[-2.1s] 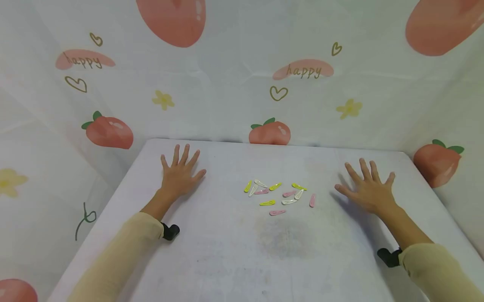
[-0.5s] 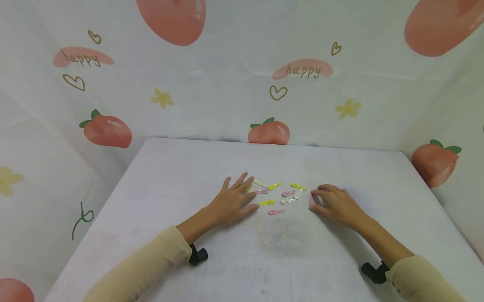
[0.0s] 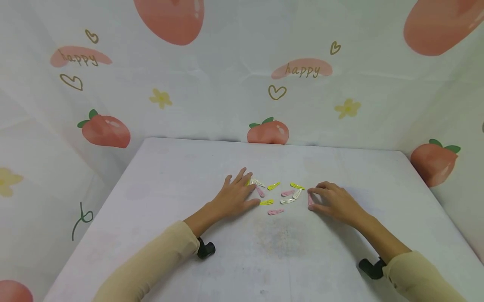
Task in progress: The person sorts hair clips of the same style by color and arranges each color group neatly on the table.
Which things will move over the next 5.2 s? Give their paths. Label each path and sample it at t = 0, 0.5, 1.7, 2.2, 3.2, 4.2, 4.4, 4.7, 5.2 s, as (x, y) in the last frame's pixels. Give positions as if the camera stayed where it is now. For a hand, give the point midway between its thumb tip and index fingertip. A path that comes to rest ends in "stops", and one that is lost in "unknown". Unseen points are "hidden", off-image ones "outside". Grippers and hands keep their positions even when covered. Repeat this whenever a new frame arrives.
pink hair clip: (260, 191) (261, 192) (263, 191) (263, 190) (221, 194) (216, 197) stops
left hand: (256, 194) (257, 191) (263, 192) (264, 191) (219, 197) (261, 214) (266, 215) (270, 217) (277, 213)

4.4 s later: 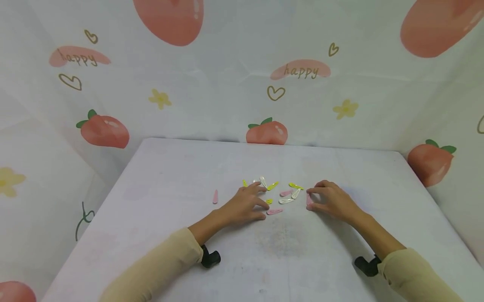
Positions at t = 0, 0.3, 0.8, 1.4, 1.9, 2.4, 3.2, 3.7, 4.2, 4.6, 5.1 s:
pink hair clip: (275, 211) (275, 212) (275, 211) (245, 196) (227, 196) (227, 196) (226, 197) (226, 197) (226, 197) hidden hidden
pink hair clip: (286, 193) (286, 193) (286, 193) (286, 193) (286, 193) (286, 193) (287, 192) (287, 192) (283, 190) (252, 189) (234, 195)
left hand: (265, 215) (268, 217) (276, 213) (244, 200) (225, 199) (238, 195) (281, 199) (285, 193) (282, 191) (251, 191) (232, 198)

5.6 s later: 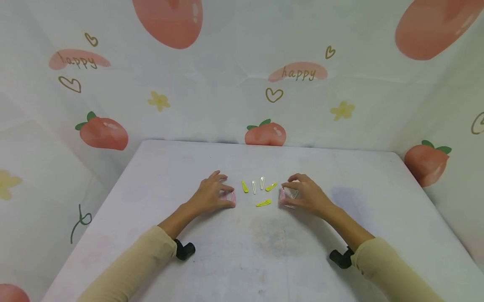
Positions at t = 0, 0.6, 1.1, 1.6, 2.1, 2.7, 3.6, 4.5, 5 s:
pink hair clip: (282, 195) (241, 197) stops
left hand: (232, 200) (232, 199) (231, 199) (232, 199) (231, 199) (231, 199) (232, 200) (244, 188) (242, 188)
right hand: (280, 196) (238, 199) (237, 199) (278, 196) (298, 195) (293, 195) (292, 187) stops

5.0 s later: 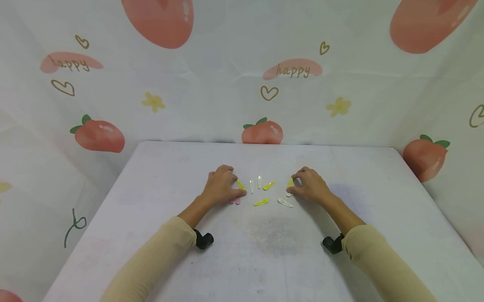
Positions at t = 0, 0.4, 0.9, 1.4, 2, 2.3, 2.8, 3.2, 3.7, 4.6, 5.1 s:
yellow hair clip: (240, 185) (241, 185) (222, 209) (210, 217) stops
yellow hair clip: (262, 202) (262, 202) (262, 202) (262, 202) (262, 202) (262, 202) (262, 202) (262, 202) (262, 201) (221, 217) (219, 223)
left hand: (239, 187) (240, 188) (221, 212) (208, 221) (223, 216) (248, 222) (255, 209) (260, 205) (261, 204) (221, 220) (219, 223)

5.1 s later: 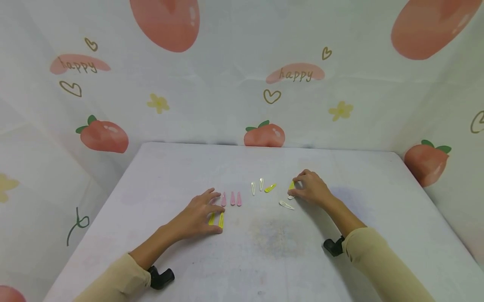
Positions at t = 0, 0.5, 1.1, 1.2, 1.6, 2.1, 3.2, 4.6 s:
yellow hair clip: (270, 188) (270, 188) (270, 188) (270, 188) (270, 187) (270, 188) (236, 215) (232, 218)
yellow hair clip: (292, 185) (292, 185) (291, 185) (291, 185) (291, 185) (292, 185) (292, 185) (243, 220)
left hand: (220, 224) (246, 204) (263, 197) (264, 196) (269, 189) (270, 190) (236, 219) (232, 222)
right hand: (290, 188) (290, 188) (289, 188) (290, 188) (290, 188) (290, 188) (290, 188) (239, 224)

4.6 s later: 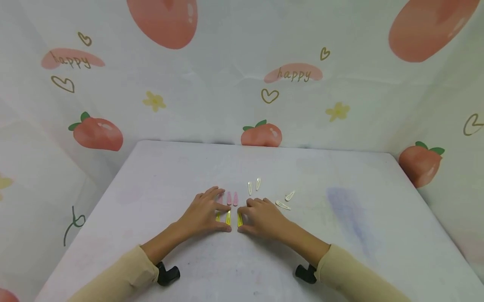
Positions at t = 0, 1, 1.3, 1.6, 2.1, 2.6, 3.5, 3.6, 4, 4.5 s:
left hand: (228, 222) (228, 222) (228, 222) (228, 223) (238, 205) (248, 186) (249, 200) (249, 200) (250, 196) (252, 195)
right hand: (236, 224) (252, 213) (282, 199) (289, 199) stops

